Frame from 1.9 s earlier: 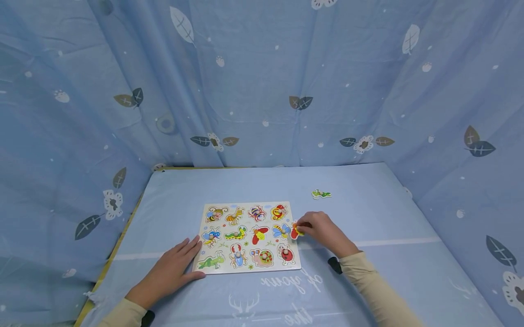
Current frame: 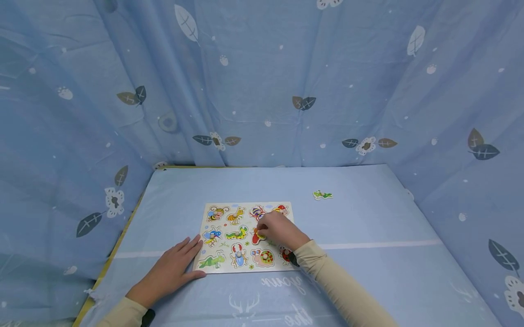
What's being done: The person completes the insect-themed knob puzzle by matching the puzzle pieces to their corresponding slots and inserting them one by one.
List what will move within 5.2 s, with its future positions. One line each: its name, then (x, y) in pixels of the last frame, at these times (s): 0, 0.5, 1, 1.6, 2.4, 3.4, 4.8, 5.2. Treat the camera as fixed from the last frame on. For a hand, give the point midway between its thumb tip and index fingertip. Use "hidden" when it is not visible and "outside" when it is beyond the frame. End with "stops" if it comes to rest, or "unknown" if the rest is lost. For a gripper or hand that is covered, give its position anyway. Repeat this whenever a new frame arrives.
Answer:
green grasshopper puzzle piece: (323, 195) (323, 195) (323, 195) (321, 195) (320, 195) (300, 201) (237, 235) (230, 240)
right hand: (254, 234) (255, 235) (258, 232) (316, 196) (322, 193) (300, 202) (239, 235) (229, 241)

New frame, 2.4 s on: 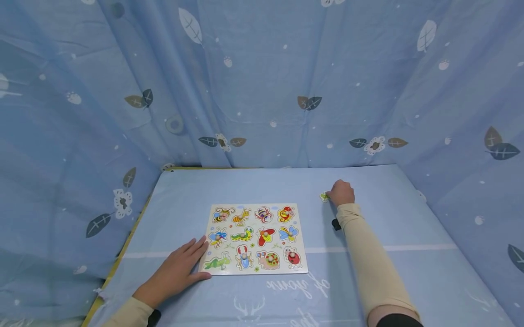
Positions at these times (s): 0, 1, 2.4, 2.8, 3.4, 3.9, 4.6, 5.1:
green grasshopper puzzle piece: (327, 196) (306, 203) (241, 237) (233, 242) (222, 250) (215, 258) (211, 263) (211, 265)
right hand: (329, 194) (306, 204) (243, 237) (233, 243) (223, 251) (216, 256) (211, 262) (211, 263)

